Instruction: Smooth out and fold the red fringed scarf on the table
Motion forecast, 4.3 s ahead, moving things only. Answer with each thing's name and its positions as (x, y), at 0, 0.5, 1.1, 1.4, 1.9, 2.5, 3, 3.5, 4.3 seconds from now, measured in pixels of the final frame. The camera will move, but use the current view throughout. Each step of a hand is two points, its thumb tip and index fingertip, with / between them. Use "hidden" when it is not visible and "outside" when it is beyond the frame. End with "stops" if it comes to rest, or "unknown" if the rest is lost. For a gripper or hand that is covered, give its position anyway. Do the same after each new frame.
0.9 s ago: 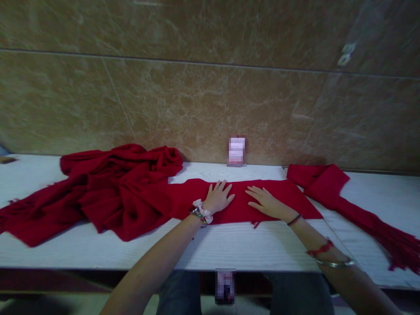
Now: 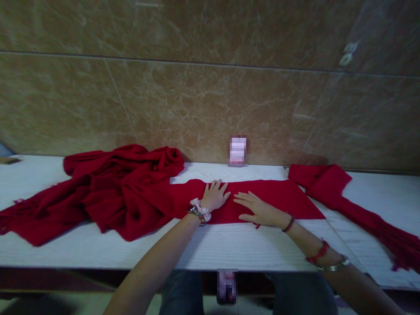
red fringed scarf: (231, 202) (231, 201) (227, 199) (227, 199) (223, 198) (221, 198) (217, 198) (213, 204) (216, 198)
left hand: (229, 193)/(227, 185) (229, 193)/(227, 184) (230, 174)/(231, 167) (219, 186)/(220, 184) (210, 184)/(210, 183) (205, 178)/(204, 181) (195, 180)/(194, 183) (188, 186)/(187, 183) (192, 206)/(193, 189)
right hand: (239, 219)/(232, 201) (247, 219)/(230, 213) (239, 218)/(229, 211) (240, 214)/(231, 208) (222, 219)/(220, 217) (218, 219)/(215, 218) (213, 220)/(211, 220) (221, 213)/(216, 196) (244, 198)/(243, 188)

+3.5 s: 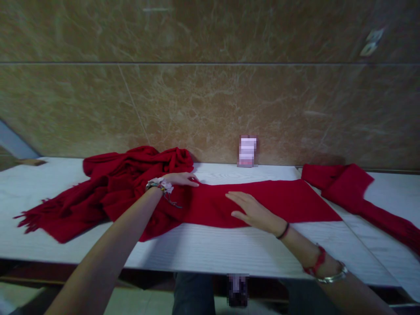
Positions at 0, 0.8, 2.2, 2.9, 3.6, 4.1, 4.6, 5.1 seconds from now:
red fringed scarf: (224, 205) (226, 199) (231, 198) (228, 203) (230, 200) (228, 203) (230, 198) (231, 200)
left hand: (198, 186)/(197, 183) (203, 206)/(204, 190) (170, 190)/(177, 185) (196, 186)/(197, 179) (201, 184)/(197, 181) (203, 187)/(200, 186) (204, 189)/(205, 186) (204, 190)/(202, 189)
right hand: (233, 215)/(227, 197) (255, 199)/(254, 188) (263, 200)/(260, 190) (262, 199)/(260, 188) (257, 207)/(252, 195) (240, 221)/(231, 206) (210, 222)/(207, 223) (211, 226)/(204, 224)

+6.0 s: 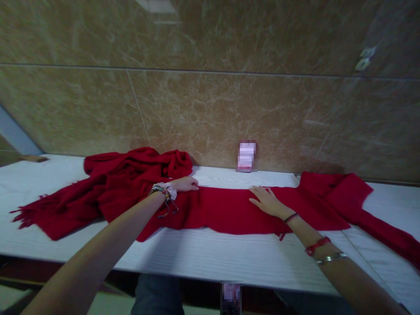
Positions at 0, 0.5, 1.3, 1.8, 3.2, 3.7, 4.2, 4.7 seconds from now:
left hand: (198, 189)/(195, 191) (215, 199)/(218, 191) (213, 200)/(216, 193) (212, 201)/(214, 196) (209, 203)/(206, 201) (190, 216)/(202, 216) (183, 217)/(196, 219) (199, 211)/(204, 203)
right hand: (249, 200)/(247, 189) (255, 198)/(253, 190) (250, 206)/(245, 196) (242, 210)/(236, 202) (215, 190)/(214, 187) (215, 189)/(215, 190) (218, 186)/(217, 187) (217, 186)/(216, 186)

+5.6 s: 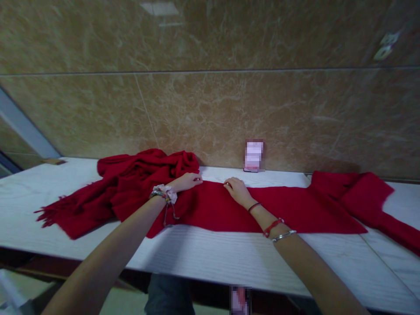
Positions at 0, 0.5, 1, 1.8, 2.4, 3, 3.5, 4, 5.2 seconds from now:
left hand: (202, 182)/(200, 185) (202, 184)/(202, 187) (205, 181)/(205, 185) (215, 200)/(217, 191) (211, 185)/(211, 186) (210, 184)/(214, 185) (217, 199)/(219, 189) stops
right hand: (225, 186)/(224, 186) (226, 186)/(226, 188) (226, 188)/(225, 188) (227, 188)/(226, 189) (226, 187)/(227, 187) (229, 187)/(225, 186) (229, 189)/(225, 190) (224, 191)/(222, 190) (285, 197)/(280, 188)

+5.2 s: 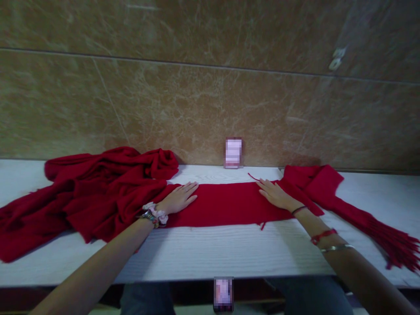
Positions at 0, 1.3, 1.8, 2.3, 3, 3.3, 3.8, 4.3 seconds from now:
left hand: (196, 197)/(199, 186) (207, 196)/(210, 187) (209, 196)/(211, 186) (211, 196)/(213, 187) (201, 186)/(200, 187) (200, 184)/(201, 185) (194, 182)/(190, 185) (182, 183)/(177, 186)

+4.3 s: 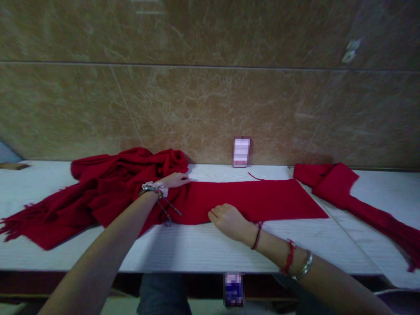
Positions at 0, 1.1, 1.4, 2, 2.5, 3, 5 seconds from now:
red fringed scarf: (223, 198) (221, 202) (221, 202) (220, 202) (220, 201) (207, 193) (235, 193)
left hand: (192, 181)/(188, 184) (188, 183)/(188, 183) (188, 184)/(188, 184) (187, 184)/(188, 182) (188, 177)/(190, 174) (207, 167)/(208, 164) unknown
right hand: (213, 219)/(211, 219) (181, 217)/(181, 214) (177, 217)/(175, 213) (177, 217)/(179, 218) (183, 210)/(184, 211) (218, 196)/(214, 197) (331, 212)/(320, 208)

